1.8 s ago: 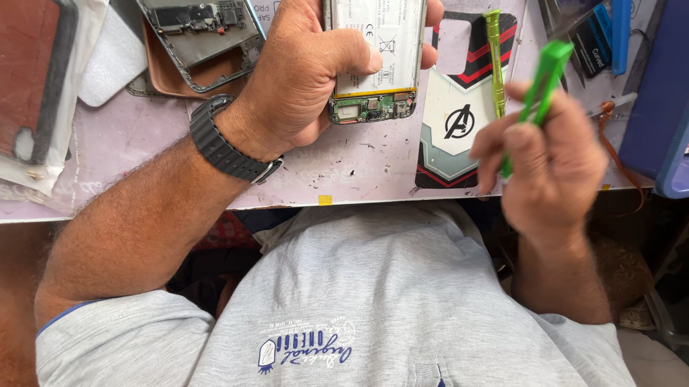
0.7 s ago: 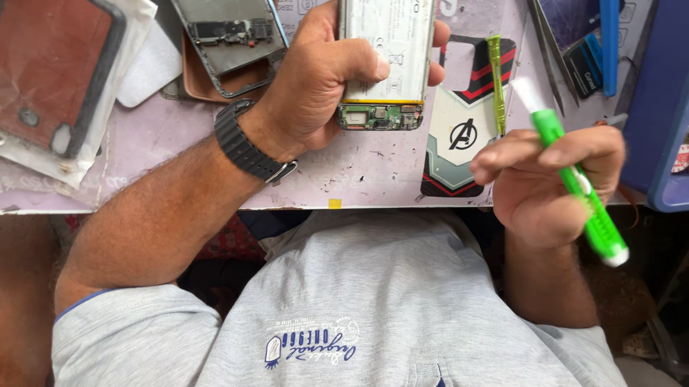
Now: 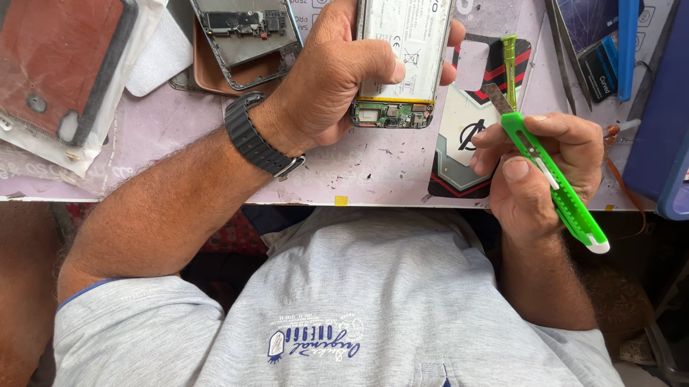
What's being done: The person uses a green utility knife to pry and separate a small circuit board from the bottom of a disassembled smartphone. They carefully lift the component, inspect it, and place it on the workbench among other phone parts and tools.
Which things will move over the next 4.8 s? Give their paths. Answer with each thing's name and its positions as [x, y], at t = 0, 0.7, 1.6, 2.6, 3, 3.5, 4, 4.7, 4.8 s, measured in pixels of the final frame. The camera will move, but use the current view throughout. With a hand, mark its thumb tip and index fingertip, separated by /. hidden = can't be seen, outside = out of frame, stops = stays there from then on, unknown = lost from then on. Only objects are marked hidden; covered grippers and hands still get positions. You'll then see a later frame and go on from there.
opened smartphone with exposed battery: [402, 54] [435, 19] [398, 63] [395, 65] [399, 65] [397, 65] [401, 64] stops
green utility knife: [551, 177] [541, 209] [498, 208] [501, 202] [493, 195] [499, 197] [476, 208] stops
left hand: [389, 69]/[436, 4] [411, 95]/[463, 7] [401, 89]/[431, 29] [395, 88]/[426, 28] [398, 89]/[428, 29] [399, 89]/[429, 27] [401, 91]/[435, 28] stops
right hand: [519, 157]/[539, 124] [501, 181]/[516, 158] [450, 175]/[468, 167] [462, 175]/[490, 155] [453, 167]/[476, 161] [479, 183]/[491, 154] [434, 186]/[446, 182] [439, 177]/[446, 172] [440, 177]/[448, 171]

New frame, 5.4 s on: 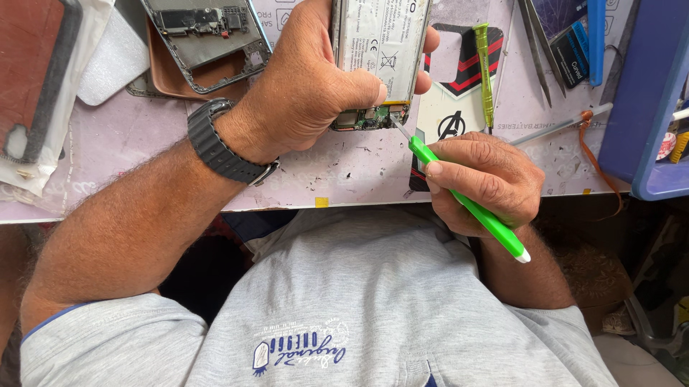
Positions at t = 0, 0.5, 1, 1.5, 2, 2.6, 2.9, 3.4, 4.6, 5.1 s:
green utility knife: [466, 197] [464, 197] [458, 193] [460, 192] [451, 193] [444, 193] [491, 185] [481, 185] [503, 167] [511, 186]
left hand: [374, 86]/[411, 9] [374, 83]/[411, 10] [372, 82]/[410, 13] [371, 80]/[412, 5] [371, 77]/[411, 3] [371, 77]/[409, 2] [373, 77]/[412, 7] [370, 79]/[409, 10] [372, 81]/[414, 13] [370, 52]/[410, 1]
right hand: [424, 167]/[432, 163] [421, 168]/[428, 166] [413, 169]/[422, 164] [414, 168]/[424, 161] [410, 171]/[418, 166] [408, 177]/[414, 168] [439, 163]/[456, 151] [437, 165]/[444, 156] [457, 149]/[465, 137] [470, 172]/[480, 154]

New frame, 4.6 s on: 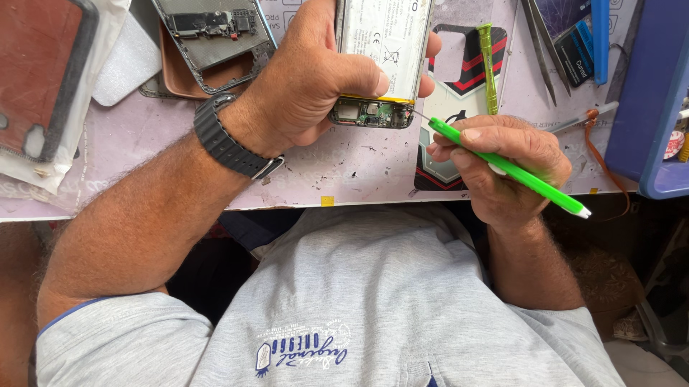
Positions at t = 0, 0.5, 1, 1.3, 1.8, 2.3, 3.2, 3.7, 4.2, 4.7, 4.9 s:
opened smartphone with exposed battery: [383, 54] [384, 54] [383, 57] [394, 60] [390, 63] [390, 68] [397, 75] [393, 70] [397, 57] [391, 54] [391, 50]
green utility knife: [505, 166] [513, 185] [478, 210] [482, 190] [499, 167] [504, 112] [498, 84] [505, 93] [452, 156] [442, 156] [430, 151]
left hand: [374, 82]/[415, 15] [371, 53]/[411, 3] [359, 4]/[421, 15] [370, 17]/[424, 27] [373, 19]/[418, 32] [376, 23]/[419, 55] [376, 20]/[418, 44] [373, 5]/[424, 38] [373, 1]/[424, 16] [371, 3]/[419, 12] outside/[415, 20]
right hand: [459, 148]/[467, 136] [471, 171]/[481, 153] [428, 187]/[441, 177] [432, 168]/[442, 159] [435, 155]/[437, 138] [459, 125]/[449, 103] [469, 94]/[455, 96] [483, 103]/[468, 98] [385, 156]/[430, 119] [377, 132]/[415, 113] [384, 131]/[419, 117]

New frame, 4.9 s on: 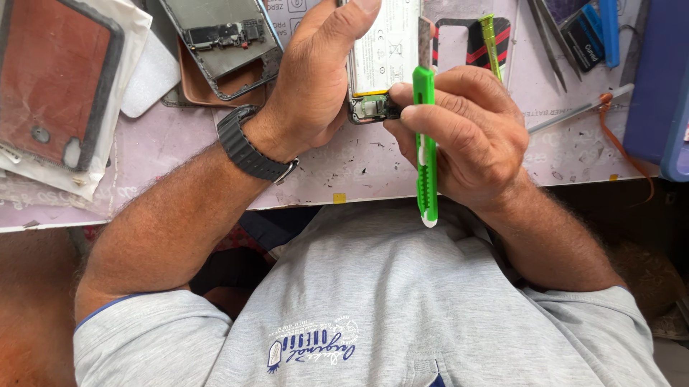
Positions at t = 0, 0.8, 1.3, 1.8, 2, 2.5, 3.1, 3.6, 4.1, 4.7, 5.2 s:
opened smartphone with exposed battery: [383, 46] [373, 10] [381, 21] [376, 8] [374, 5] [369, 3] [376, 16] [376, 27] [383, 22] [384, 19] [390, 22]
green utility knife: [426, 142] [468, 119] [447, 113] [478, 109] [457, 83] [504, 133] [453, 191] [456, 191] [445, 187] [458, 197] [503, 184]
small black phone component: hidden [411, 69] [436, 77] [462, 84] stops
left hand: outside/[405, 14] [394, 49]/outside [389, 38]/outside [390, 34]/outside [400, 46]/outside [383, 39]/outside [376, 34]/outside [368, 36]/outside [373, 67]/outside [382, 63]/outside [390, 75]/outside
right hand: [382, 126]/[410, 108] [404, 114]/[466, 71] [407, 94]/[441, 78] [405, 125]/[480, 60] [378, 121]/[472, 41] [450, 125]/[481, 80] [408, 175]/[420, 165] [410, 178]/[416, 168] [412, 180]/[412, 169] [422, 184]/[432, 171] [463, 147]/[479, 133]

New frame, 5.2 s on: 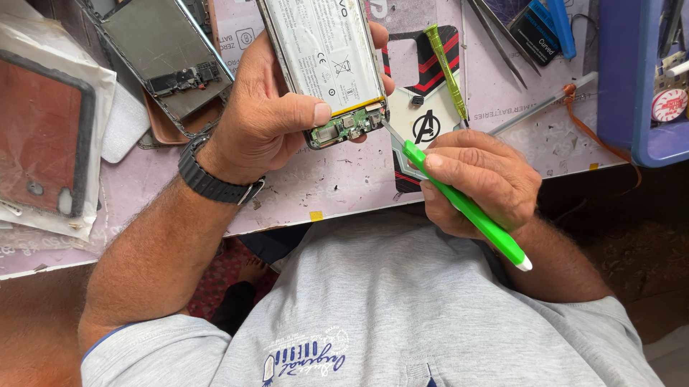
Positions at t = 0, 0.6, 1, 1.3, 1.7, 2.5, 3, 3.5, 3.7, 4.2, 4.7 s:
opened smartphone with exposed battery: [324, 60] [317, 56] [312, 53] [313, 55] [316, 55] [314, 53] [312, 54] [309, 55] [308, 55] [315, 61] [322, 72]
green utility knife: [463, 201] [452, 197] [429, 194] [454, 192] [461, 185] [431, 193] [425, 191] [454, 187] [447, 187] [468, 184] [427, 226]
left hand: [328, 113]/[354, 21] [326, 111]/[346, 11] [322, 105]/[340, 6] [323, 108]/[340, 7] [326, 111]/[342, 8] [328, 107]/[342, 11] [324, 106]/[341, 12] [321, 109]/[338, 11] [320, 109]/[338, 13] [314, 108]/[342, 21] [318, 110]/[341, 23]
right hand: [423, 166]/[432, 153] [416, 158]/[421, 148] [396, 163]/[400, 155] [413, 159]/[420, 146] [421, 155]/[428, 141] [398, 162]/[402, 152] [398, 161]/[398, 154] [409, 159]/[417, 147] [407, 158]/[413, 148] [423, 170]/[435, 150] [393, 207]/[388, 186]

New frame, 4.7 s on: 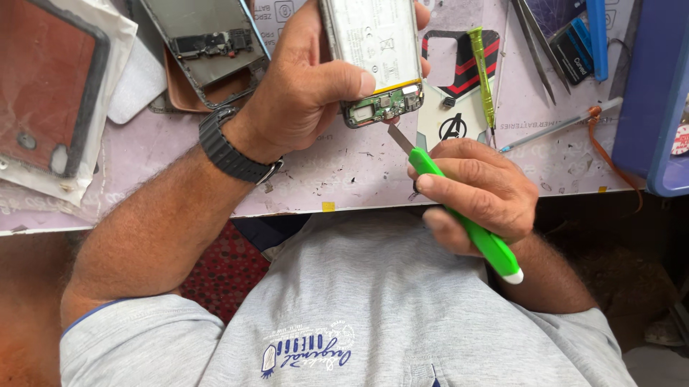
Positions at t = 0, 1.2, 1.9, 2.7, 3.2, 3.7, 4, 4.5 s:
opened smartphone with exposed battery: [374, 48] [381, 54] [383, 55] [378, 57] [379, 63] [380, 70] [379, 67] [383, 73]
green utility knife: [463, 211] [470, 101] [466, 98] [515, 201] [485, 161] [432, 149] [427, 154] [459, 154]
left hand: [365, 86]/[399, 2] [367, 90]/[409, 11] [367, 101]/[409, 20] [366, 110]/[405, 24] [367, 111]/[406, 29] [374, 121]/[407, 39] [372, 115]/[407, 31] [375, 123]/[410, 35]
right hand: [426, 191]/[430, 167] [459, 109]/[443, 101] [474, 98]/[454, 103] [472, 185]/[489, 174] [416, 161]/[462, 133] [382, 144]/[417, 118] [383, 146]/[414, 128] [399, 161]/[452, 131]

